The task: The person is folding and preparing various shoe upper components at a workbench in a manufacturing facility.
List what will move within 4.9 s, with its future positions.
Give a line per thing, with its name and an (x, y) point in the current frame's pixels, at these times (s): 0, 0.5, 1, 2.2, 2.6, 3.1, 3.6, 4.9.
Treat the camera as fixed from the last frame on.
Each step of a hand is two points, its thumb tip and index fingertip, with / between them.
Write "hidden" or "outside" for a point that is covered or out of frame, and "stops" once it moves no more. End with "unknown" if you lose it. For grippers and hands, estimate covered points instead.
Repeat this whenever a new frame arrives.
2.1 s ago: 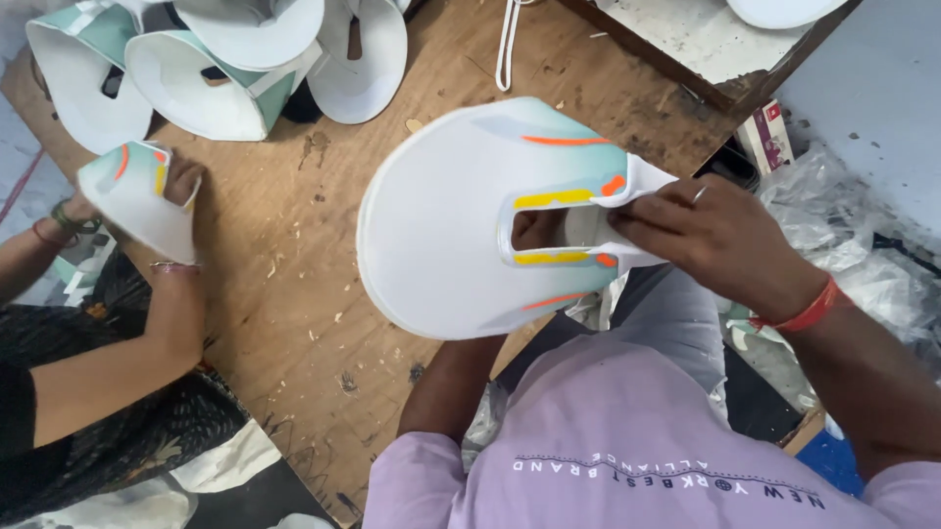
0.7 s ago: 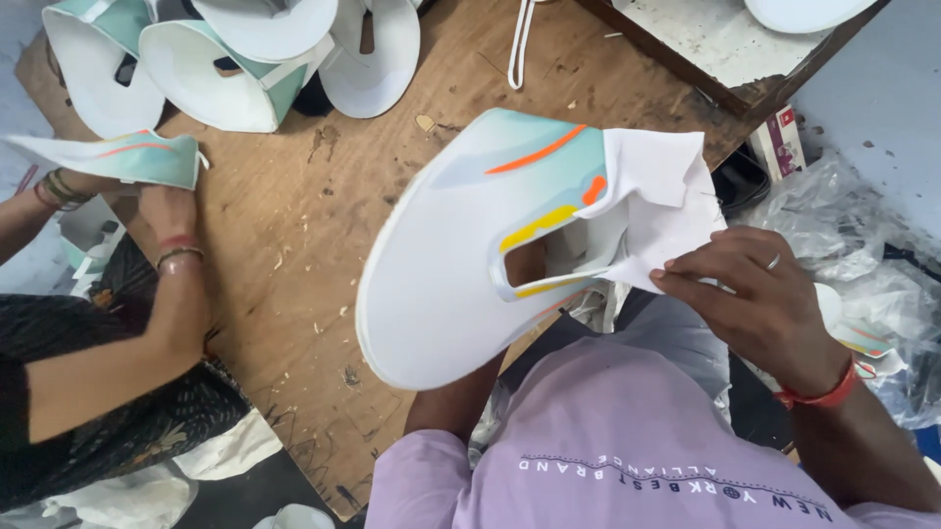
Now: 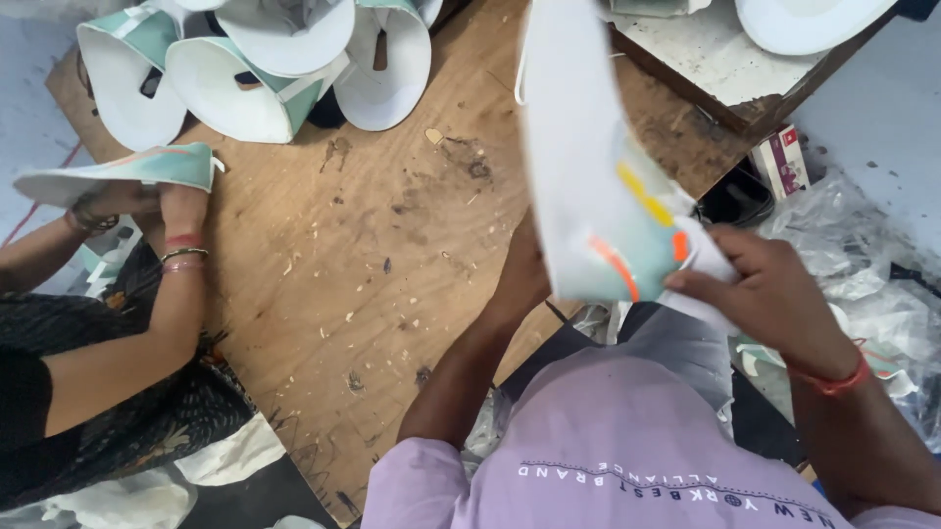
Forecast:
white and mint shoe upper: (610, 198) (631, 215) (616, 220) (614, 194) (626, 200) (627, 220) (636, 206) (644, 193)
left hand: (594, 244)/(583, 183) (594, 247)/(596, 226) (573, 215)/(574, 192) (598, 226)/(611, 214) (597, 225)/(610, 216) (616, 268)/(620, 231) (633, 276)/(665, 251) (642, 273)/(654, 255)
right hand: (671, 289)/(672, 258) (780, 299)/(693, 265) (681, 331)/(675, 266) (650, 235)/(658, 181) (666, 251)/(673, 189) (678, 251)/(685, 194) (722, 241)/(736, 185) (761, 148)/(751, 155)

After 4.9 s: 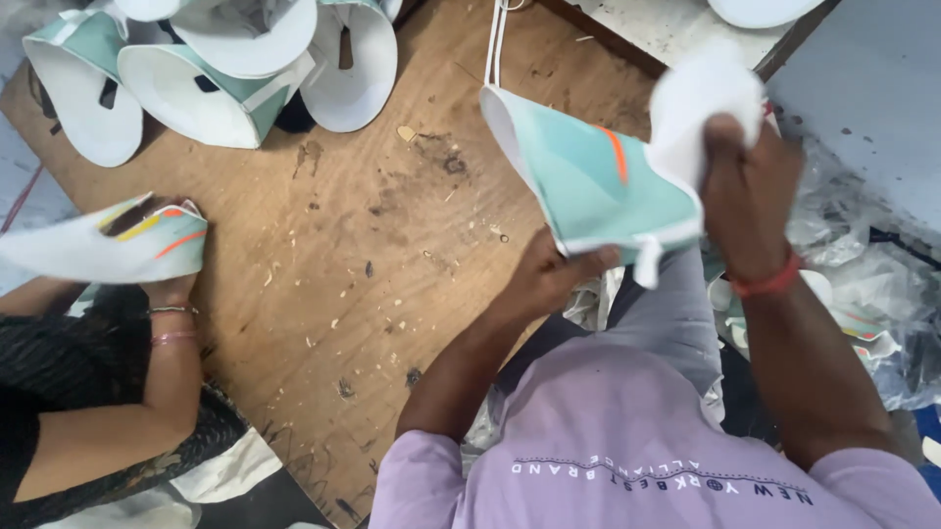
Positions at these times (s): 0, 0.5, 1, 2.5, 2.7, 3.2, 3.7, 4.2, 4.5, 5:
white and mint shoe upper: (610, 176) (558, 146) (614, 143) (558, 162) (586, 127) (596, 118) (595, 138) (604, 132) (591, 134) (600, 85)
left hand: (615, 259)/(626, 239) (582, 217)/(585, 181) (598, 207)/(604, 169) (568, 205)/(565, 172) (567, 202)/(576, 169) (567, 191)/(577, 164) (561, 198)/(568, 163) (585, 199)/(576, 149) (601, 192)/(582, 151) (586, 181)/(579, 142)
right hand: (722, 121)/(715, 128) (728, 120)/(723, 127) (693, 147)/(687, 108) (555, 218)/(549, 200) (604, 170)/(587, 153) (609, 156)/(610, 150) (597, 180)/(602, 149) (592, 169)/(596, 146) (581, 194)/(587, 189) (555, 126)/(554, 109)

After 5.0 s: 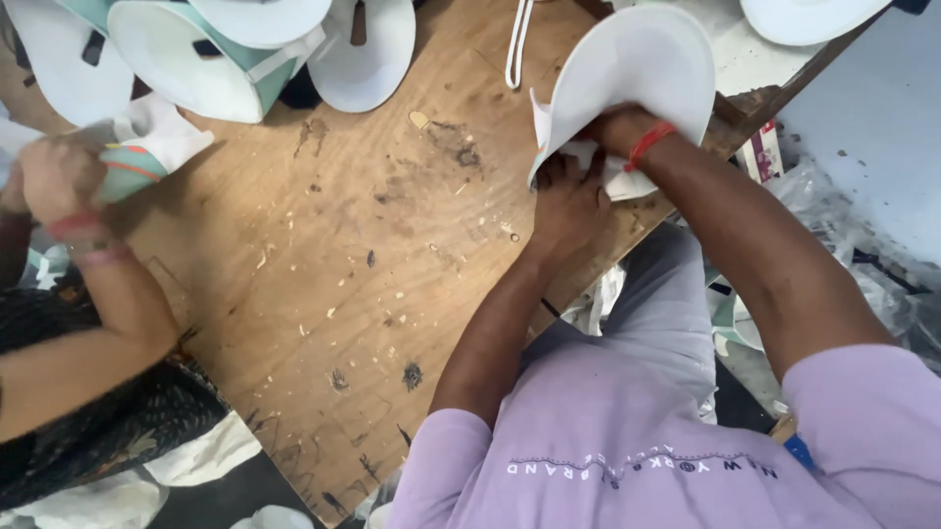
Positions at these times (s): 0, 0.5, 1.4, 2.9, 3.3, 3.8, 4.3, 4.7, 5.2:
white and mint shoe upper: (625, 96) (629, 118) (610, 188) (598, 185) (592, 165) (615, 175) (613, 198) (626, 230) (626, 214)
left hand: (604, 190)/(601, 150) (610, 198)/(608, 167) (602, 223)/(602, 197) (576, 213)/(585, 192) (572, 192)/(573, 167) (595, 172)/(592, 160) (605, 198)/(607, 186) (612, 215)/(618, 191) (645, 219)/(642, 181)
right hand: (573, 132)/(572, 115) (602, 172)/(600, 162) (591, 201)/(584, 167) (610, 201)/(596, 165) (602, 204)/(597, 180) (617, 216)/(611, 180) (606, 212)/(609, 175) (625, 223)/(619, 181) (626, 213)/(623, 179)

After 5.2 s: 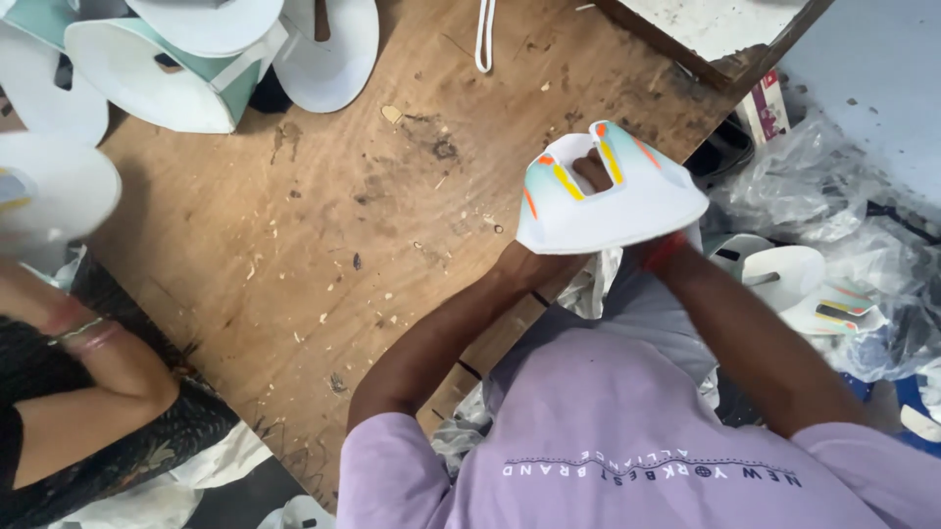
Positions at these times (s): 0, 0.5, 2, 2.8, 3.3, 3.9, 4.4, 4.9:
white and mint shoe upper: (606, 194) (605, 177) (518, 175) (528, 173) (524, 168) (556, 182) (554, 174) (557, 155)
left hand: (622, 203)/(616, 162) (575, 219)/(590, 190) (532, 150)/(537, 142) (549, 159)/(547, 144) (540, 162)/(545, 140) (549, 192)/(552, 155) (560, 170)/(564, 128) (575, 157)/(572, 132)
right hand: (609, 189)/(603, 154) (605, 201)/(599, 170) (566, 175)/(549, 148) (557, 180)/(556, 153) (565, 173)/(558, 156) (591, 185)/(584, 155) (580, 186)/(572, 163) (596, 188)/(586, 163)

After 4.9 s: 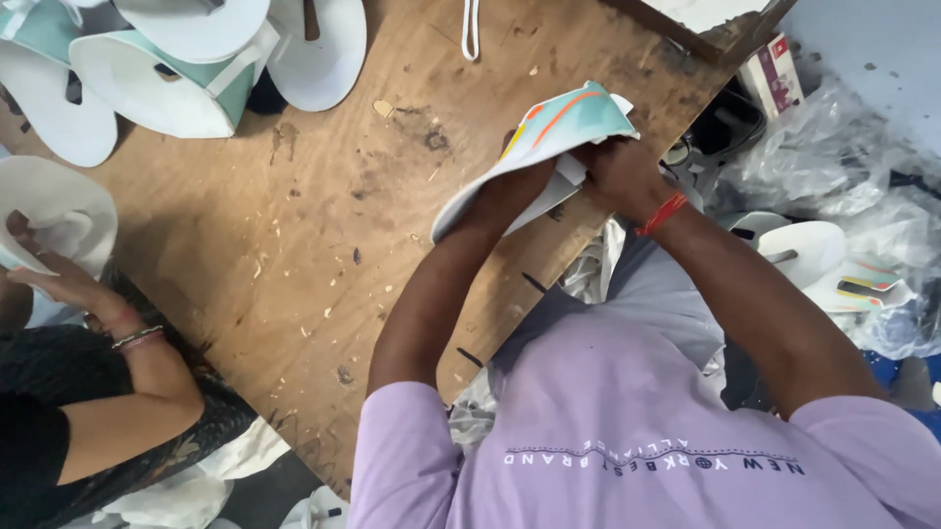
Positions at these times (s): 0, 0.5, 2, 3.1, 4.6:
white and mint shoe upper: (544, 147) (548, 141) (550, 158) (601, 148) (607, 147)
left hand: (562, 147)/(557, 123) (564, 165)/(560, 127) (610, 216)/(604, 175) (560, 187)/(553, 139) (562, 197)/(565, 153)
right hand: (585, 178)/(574, 153) (603, 147)/(578, 125) (558, 201)/(551, 182) (569, 141)/(557, 123) (574, 152)/(559, 124)

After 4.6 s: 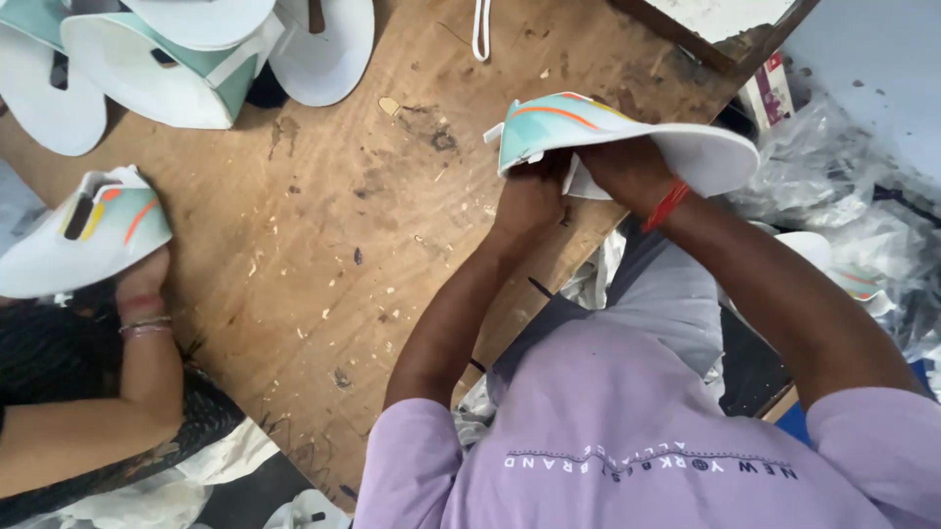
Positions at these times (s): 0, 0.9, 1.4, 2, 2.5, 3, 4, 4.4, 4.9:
white and mint shoe upper: (610, 140) (622, 140) (607, 128) (625, 145) (639, 130) (661, 131) (728, 125) (793, 144) (898, 220)
left hand: (563, 190)/(567, 145) (579, 262)/(583, 195) (605, 264)/(603, 233) (677, 265)/(671, 207) (687, 277)/(697, 262) (730, 275)/(728, 247) (670, 234)/(659, 193) (702, 251)/(683, 194) (641, 265)/(668, 244)
right hand: (578, 144)/(563, 115) (586, 144)/(569, 118) (511, 191)/(511, 158) (732, 171)/(670, 132) (770, 156)/(709, 166) (820, 128)/(734, 169) (745, 219)/(757, 142) (758, 228)/(812, 141) (904, 224)/(909, 215)

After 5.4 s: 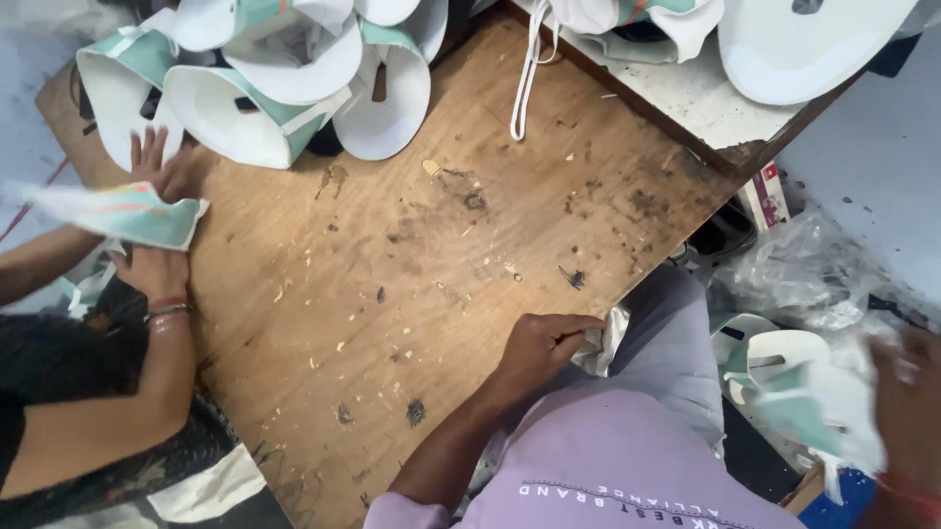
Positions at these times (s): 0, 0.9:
white and mint shoe upper: (831, 351) (753, 384)
left hand: (584, 333)/(600, 320) outside

